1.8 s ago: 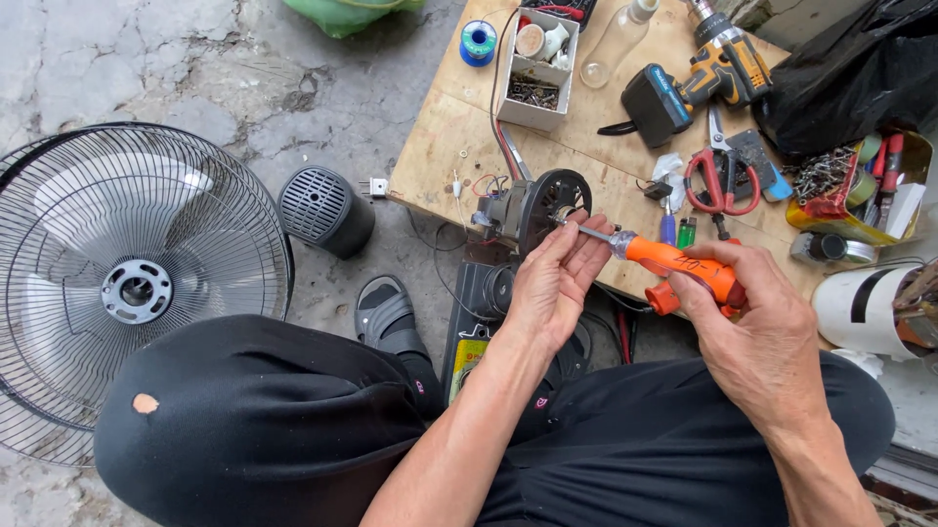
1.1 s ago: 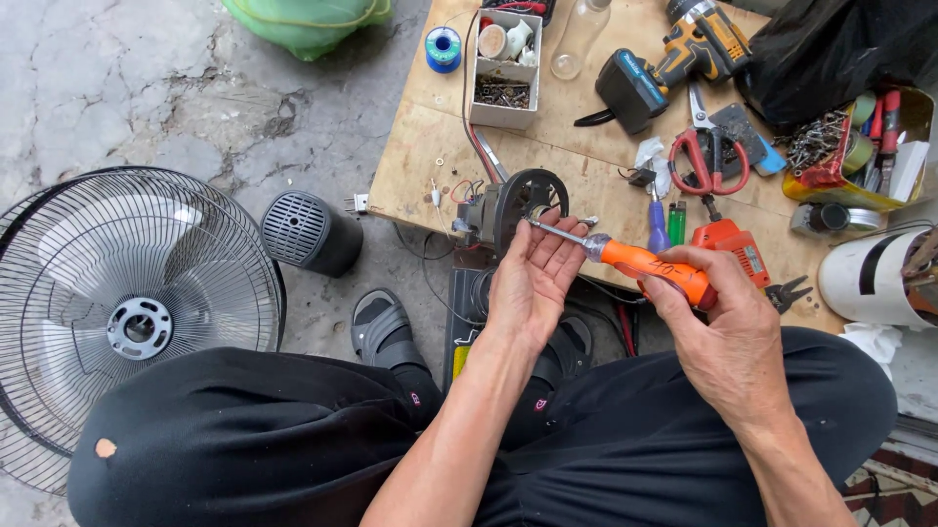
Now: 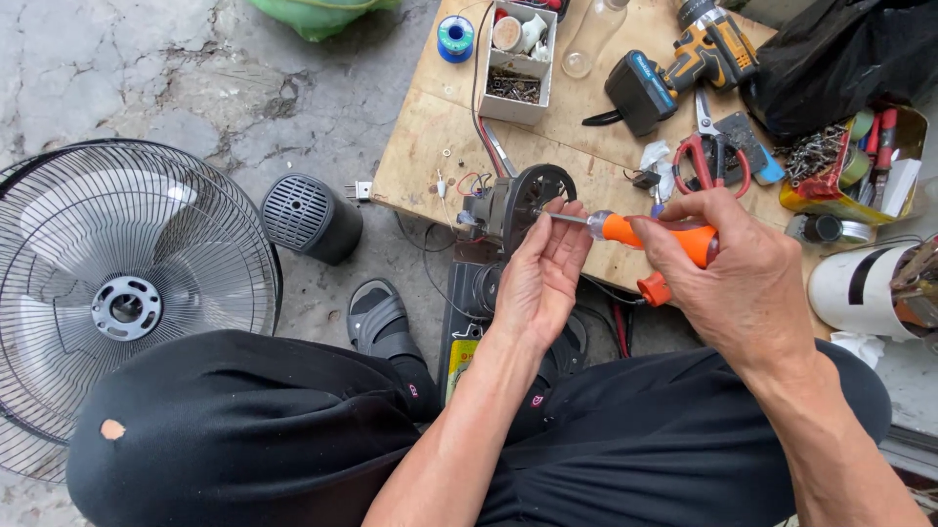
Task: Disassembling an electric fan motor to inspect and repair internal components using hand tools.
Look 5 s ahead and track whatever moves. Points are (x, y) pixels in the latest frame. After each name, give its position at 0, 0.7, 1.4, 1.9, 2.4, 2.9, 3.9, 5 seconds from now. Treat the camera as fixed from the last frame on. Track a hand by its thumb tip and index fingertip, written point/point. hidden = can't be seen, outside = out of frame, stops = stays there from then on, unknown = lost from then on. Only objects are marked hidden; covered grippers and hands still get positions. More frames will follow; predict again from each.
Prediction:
left hand: (548, 219)/(560, 202) (550, 216)/(564, 201) (552, 213)/(563, 199) (532, 241)/(497, 190) (524, 225)/(509, 195) (524, 225)/(509, 195) (531, 227)/(511, 200) (535, 229)/(512, 202)
right hand: (639, 228)/(667, 218) (644, 231)/(676, 225) (642, 238)/(671, 200) (623, 261)/(602, 224) (598, 242)/(617, 224) (596, 255)/(601, 253) (646, 255)/(626, 236) (617, 259)/(661, 267)

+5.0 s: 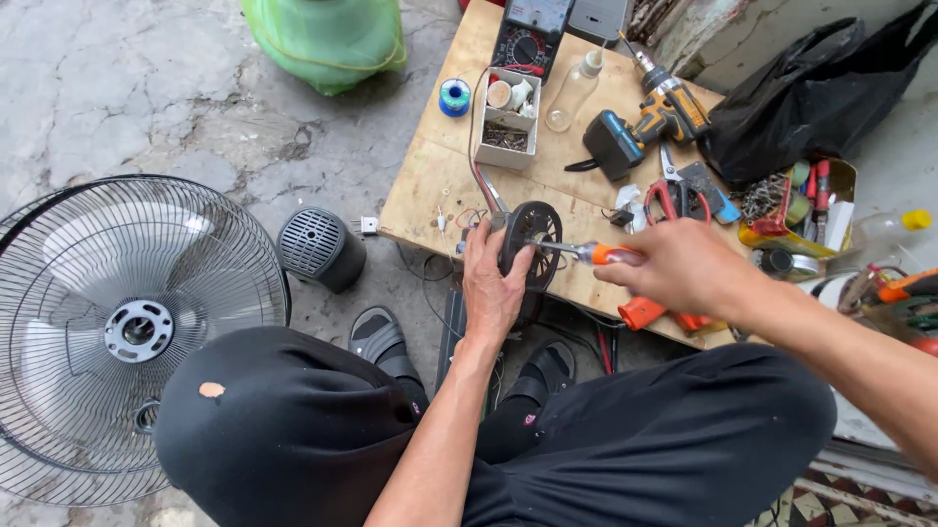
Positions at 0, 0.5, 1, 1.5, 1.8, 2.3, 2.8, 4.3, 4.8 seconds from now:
right hand: (603, 272)/(640, 279) (593, 263)/(610, 272) (592, 259)/(605, 261) (595, 265)/(603, 270) (639, 238)/(620, 233) (626, 256)/(612, 235) (620, 283)/(612, 228) (602, 272)/(621, 236) (604, 266)/(610, 243)

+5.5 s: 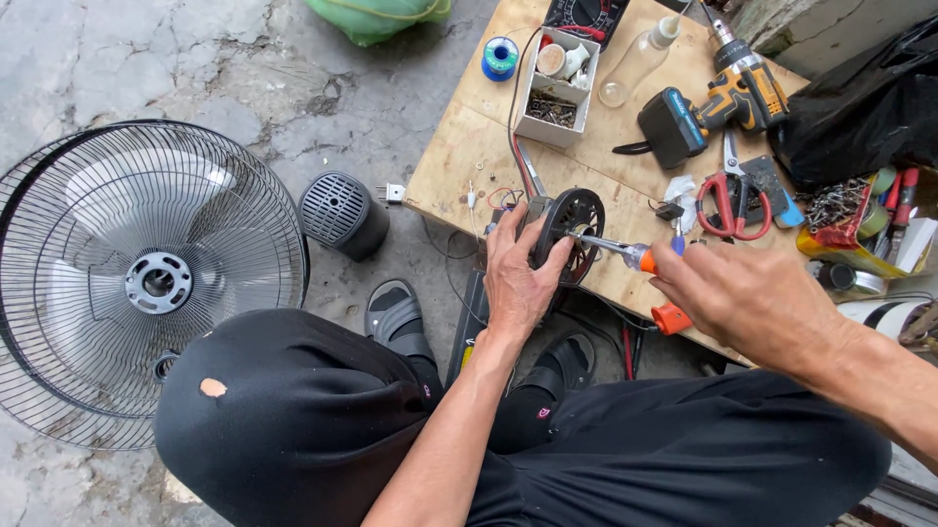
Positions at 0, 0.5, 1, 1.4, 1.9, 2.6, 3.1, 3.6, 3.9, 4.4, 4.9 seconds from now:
right hand: (658, 278)/(664, 254) (648, 262)/(645, 275) (651, 279)/(671, 259) (644, 259)/(650, 280) (653, 283)/(663, 258) (670, 280)/(672, 250) (660, 300)/(662, 247) (653, 290)/(667, 272) (644, 247)/(682, 297) (645, 275)/(672, 268) (637, 274)/(659, 243)

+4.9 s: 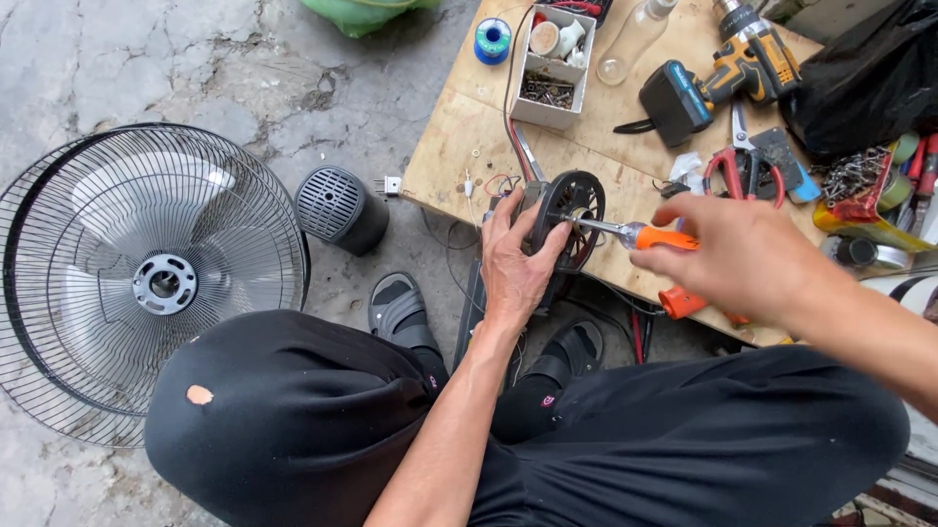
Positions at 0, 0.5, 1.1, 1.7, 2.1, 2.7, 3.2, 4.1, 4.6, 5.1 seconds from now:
orange-handled screwdriver: (651, 237) (649, 239) (639, 240) (652, 240) (653, 237) (647, 178) (626, 182) (624, 197) stops
left hand: (563, 229)/(550, 198) (564, 231)/(549, 200) (564, 229)/(552, 200) (565, 229)/(552, 198) (568, 235)/(551, 200) (466, 223)/(463, 211) (482, 152)/(480, 145) (485, 126)/(481, 127) (624, 313)/(619, 300) (499, 258)/(504, 253)
right hand: (634, 257)/(658, 224) (648, 257)/(674, 245) (678, 257)/(666, 227) (639, 252)/(646, 251) (631, 250)/(652, 256) (636, 206)/(649, 194) (637, 204)/(660, 189) (714, 237)/(701, 231) (625, 296)/(628, 291) (559, 277)/(563, 262)

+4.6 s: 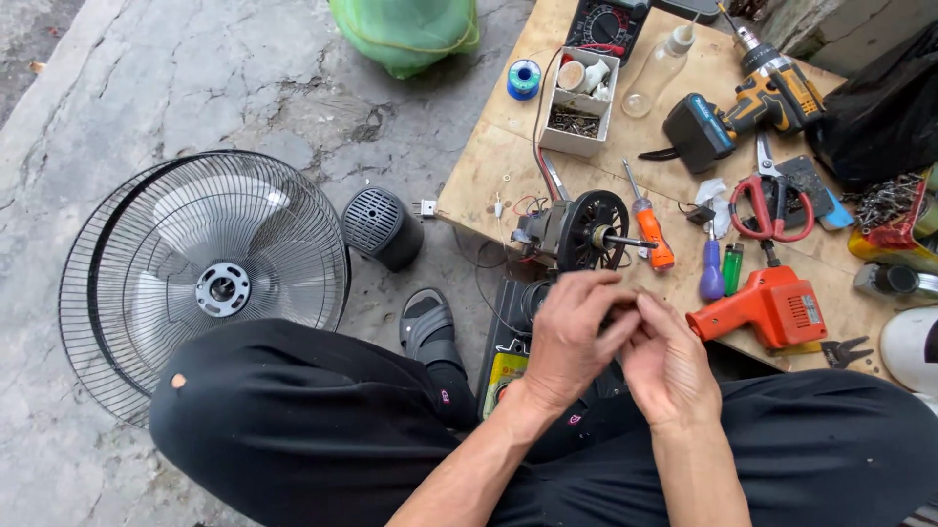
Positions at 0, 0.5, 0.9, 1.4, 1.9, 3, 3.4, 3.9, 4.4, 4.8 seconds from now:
fan motor on black stand column: (570, 234) (570, 235) (568, 234) (571, 234) (567, 233) (571, 231) (571, 229) (595, 231) (558, 209) (540, 201)
left hand: (635, 309)/(630, 295) (522, 269)/(526, 265) (526, 264)/(539, 274) (511, 256)/(518, 252) (516, 251)/(521, 246) (516, 244)/(522, 249) (520, 241)/(528, 250) (541, 243)/(549, 253) (513, 240)/(521, 242) (500, 235)/(510, 238)
right hand: (640, 298)/(642, 293) (580, 289)/(584, 275) (577, 276)/(578, 262) (578, 279)/(578, 261) (580, 282)/(577, 263) (584, 274)/(593, 263) (583, 271)/(592, 261) (609, 279)/(622, 261) (590, 256)/(588, 237) (582, 250)/(582, 240)

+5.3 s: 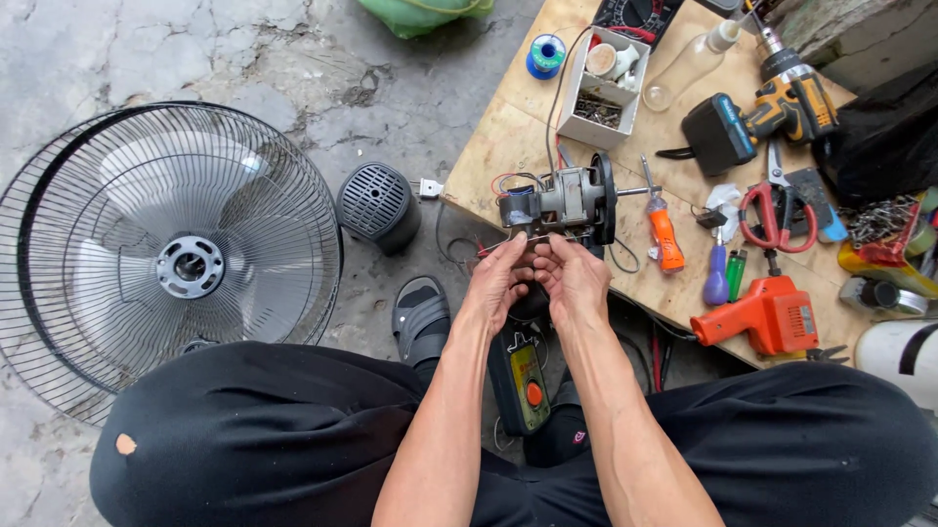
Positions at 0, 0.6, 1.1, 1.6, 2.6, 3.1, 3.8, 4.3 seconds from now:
fan motor on black stand column: (567, 203) (575, 204) (599, 213) (579, 212) (612, 201) (675, 183) (652, 155) (631, 146)
left hand: (526, 237)/(530, 241) (531, 205)/(518, 209) (575, 212)/(540, 203) (548, 213)/(513, 208) (643, 306)/(548, 224) (660, 236)/(621, 152) (671, 192)/(624, 169) (650, 182)/(568, 157)
right hand: (550, 238)/(548, 239) (557, 238)/(554, 236) (581, 251)/(578, 255) (565, 251)/(557, 248) (586, 259)/(594, 267) (644, 243)/(647, 244) (649, 197)/(654, 198) (631, 191)/(631, 194)

